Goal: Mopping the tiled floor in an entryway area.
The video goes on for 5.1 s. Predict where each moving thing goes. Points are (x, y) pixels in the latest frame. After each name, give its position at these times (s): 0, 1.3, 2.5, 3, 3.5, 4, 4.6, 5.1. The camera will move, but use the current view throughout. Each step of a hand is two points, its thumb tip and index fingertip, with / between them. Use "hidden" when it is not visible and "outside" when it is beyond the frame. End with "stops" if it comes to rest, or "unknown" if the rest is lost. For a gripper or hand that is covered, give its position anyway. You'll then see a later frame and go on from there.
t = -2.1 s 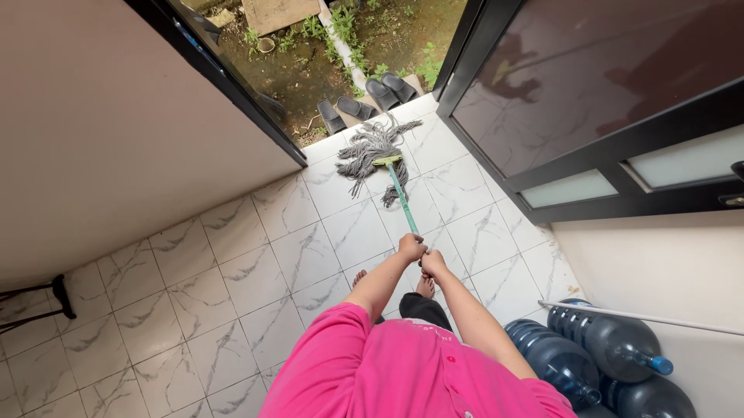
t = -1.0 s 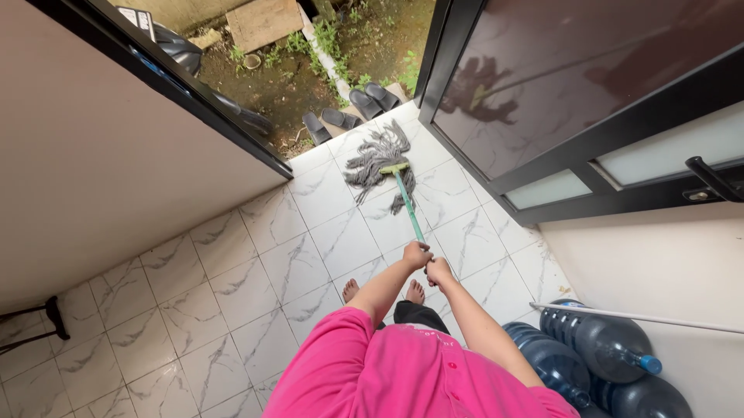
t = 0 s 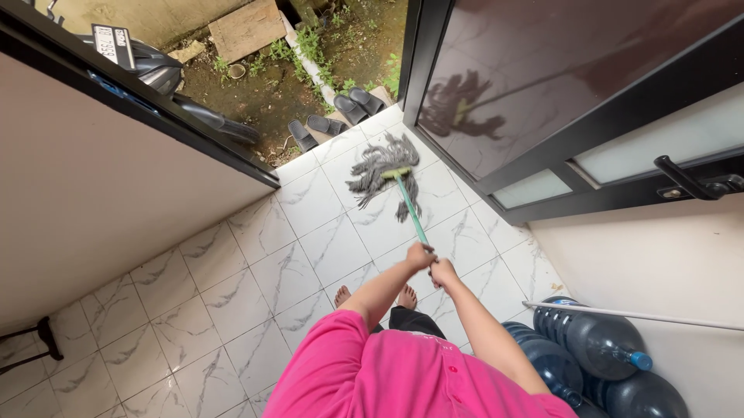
gray string mop with green handle: (402, 187) (434, 205) (477, 261) (493, 242) (424, 251) (401, 195) (382, 244) (351, 202)
left hand: (440, 256)/(434, 248) (463, 297)/(460, 287) (492, 367)/(489, 357) (494, 334)/(492, 324) (476, 346)/(470, 338) (443, 271)/(435, 261) (448, 326)/(441, 316) (404, 273)/(399, 265)
right hand: (431, 260)/(429, 271) (453, 301)/(449, 311) (480, 360)/(475, 374) (484, 334)/(477, 337) (464, 345)/(465, 353) (437, 281)/(434, 284) (442, 331)/(448, 331) (401, 285)/(403, 289)

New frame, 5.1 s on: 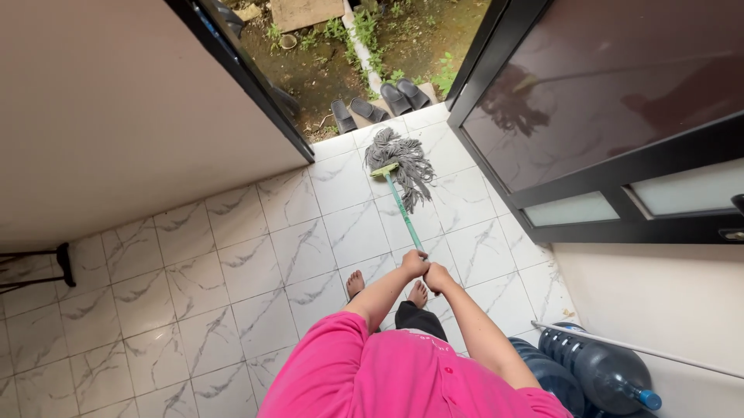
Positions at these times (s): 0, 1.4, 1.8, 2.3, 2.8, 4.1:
gray string mop with green handle: (392, 185) (358, 233) (345, 205) (346, 207) (328, 225) (294, 227)
left hand: (432, 263)/(427, 255) (431, 299)/(425, 298) (406, 272)/(403, 266) (411, 265)/(405, 259) (409, 277)/(402, 270) (365, 265)/(363, 256)
right hand: (427, 273)/(428, 278) (423, 309)/(430, 312) (401, 276)/(405, 287) (404, 272)/(409, 275) (402, 286)/(406, 290) (363, 271)/(368, 278)

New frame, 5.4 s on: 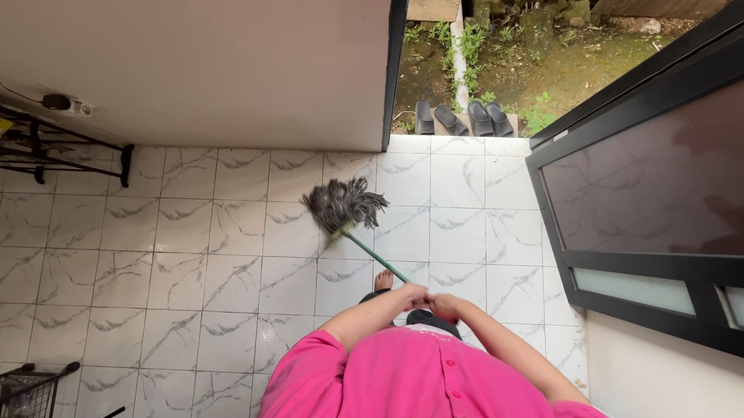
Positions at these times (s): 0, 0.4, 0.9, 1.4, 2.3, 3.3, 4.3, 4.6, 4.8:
gray string mop with green handle: (352, 238) (351, 246) (354, 236) (381, 218) (427, 195) (456, 187) (496, 205) (504, 201) (505, 227)
left hand: (441, 296)/(438, 286) (432, 297)/(429, 291) (435, 301)/(433, 303) (432, 287)/(431, 277) (476, 290)/(471, 280) (502, 290)/(493, 276) (522, 314)/(515, 302) (524, 317)/(518, 304) (532, 352)/(523, 340)
right hand: (430, 305)/(425, 303) (426, 308)/(431, 315) (427, 307)/(428, 315) (427, 290)/(428, 300) (471, 296)/(466, 301) (495, 290)/(492, 296) (513, 314)/(512, 319) (514, 317)/(510, 323) (513, 359)/(509, 350)

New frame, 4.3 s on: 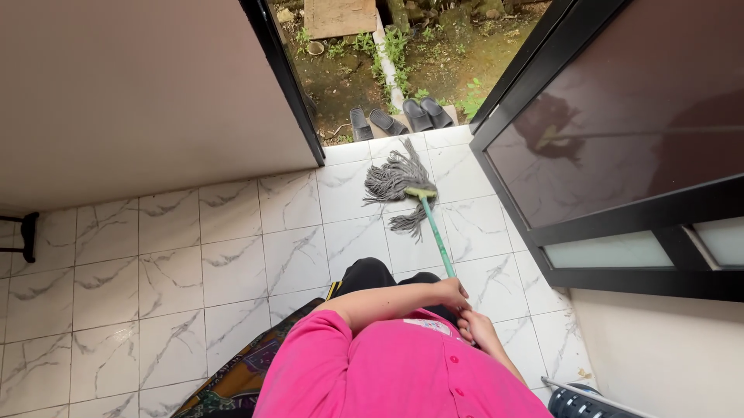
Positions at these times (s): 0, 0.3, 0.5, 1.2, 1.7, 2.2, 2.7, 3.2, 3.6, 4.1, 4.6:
gray string mop with green handle: (427, 208) (435, 203) (443, 227) (451, 208) (463, 232) (473, 216) (485, 254) (436, 207) (401, 234) (382, 186) (373, 232)
left hand: (470, 310)/(464, 300) (473, 312)/(467, 302) (485, 346)/(477, 336) (474, 315)/(470, 303) (481, 349)/(478, 334) (482, 329)/(481, 316) (483, 370)/(483, 357) (460, 305)/(456, 295) (456, 312)/(447, 305) (426, 259)/(421, 252) (434, 314)/(428, 307)
right hand: (462, 312)/(461, 317) (466, 315)/(464, 322) (474, 359)/(470, 350) (469, 318)/(464, 322) (473, 346)/(467, 351) (476, 328)/(473, 334) (476, 366)/(472, 364) (454, 308)/(447, 305) (441, 317)/(437, 318) (419, 263)/(413, 263) (427, 318)/(426, 314)

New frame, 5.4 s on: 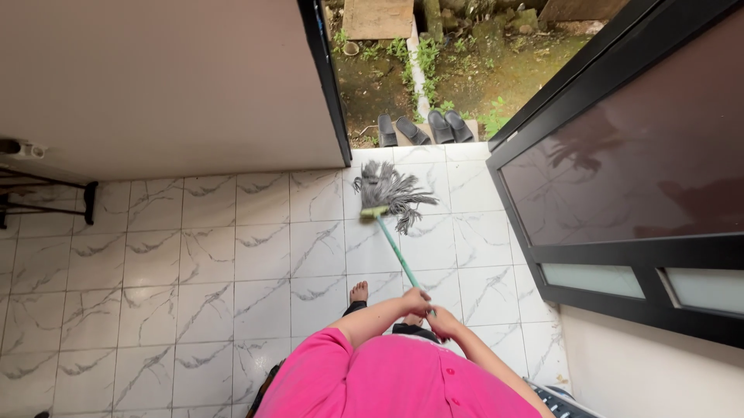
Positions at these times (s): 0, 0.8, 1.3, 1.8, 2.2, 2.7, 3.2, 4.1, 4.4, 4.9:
gray string mop with green handle: (382, 225) (370, 206) (365, 233) (361, 219) (357, 243) (339, 213) (337, 244) (331, 234) (323, 225) (311, 208)
left hand: (437, 308)/(431, 298) (422, 283)/(418, 275) (426, 313)/(425, 308) (418, 295)/(417, 288) (425, 316)/(423, 311) (399, 285)/(398, 278) (415, 316)/(416, 309) (398, 309)/(396, 302) (391, 295)/(390, 288) (388, 272)/(386, 267)
right hand: (429, 315)/(424, 311) (415, 286)/(410, 285) (418, 319)/(417, 314) (413, 302)/(409, 298) (417, 327)/(414, 318) (391, 294)/(389, 289) (405, 324)/(404, 318) (395, 317)/(394, 307) (386, 302)/(385, 294) (383, 281)/(382, 271)

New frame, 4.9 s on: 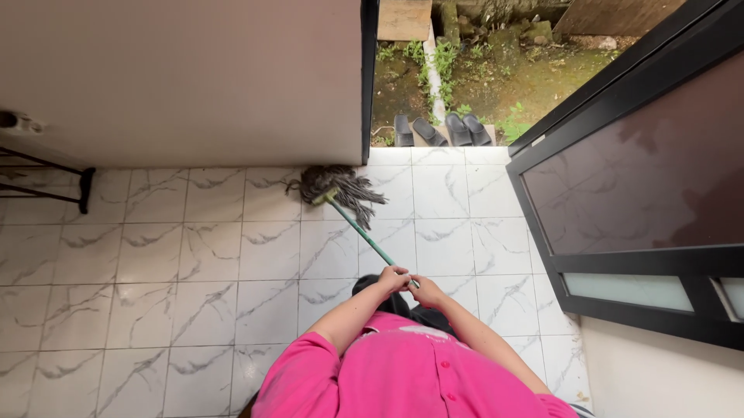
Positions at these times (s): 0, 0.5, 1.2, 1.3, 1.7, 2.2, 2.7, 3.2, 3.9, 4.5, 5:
gray string mop with green handle: (337, 207) (344, 213) (326, 216) (327, 221) (387, 245) (382, 198) (413, 247) (398, 192) (405, 225) (403, 191) (405, 178)
left hand: (412, 276)/(409, 270) (430, 284)/(426, 279) (413, 275)/(410, 270) (416, 276)/(413, 271) (469, 330)/(468, 325) (441, 285)/(438, 279) (468, 339)/(463, 335) (437, 260)/(435, 252) (457, 305)/(450, 294) (451, 269)/(444, 255) (446, 252)/(438, 240)
right hand: (408, 284)/(406, 274) (426, 291)/(421, 288) (413, 283)/(409, 278) (416, 284)/(416, 286) (466, 335)/(471, 348) (436, 291)/(438, 301) (461, 343)/(462, 348) (432, 270)/(432, 275) (448, 312)/(445, 319) (436, 275)/(435, 283) (435, 258)/(433, 264)

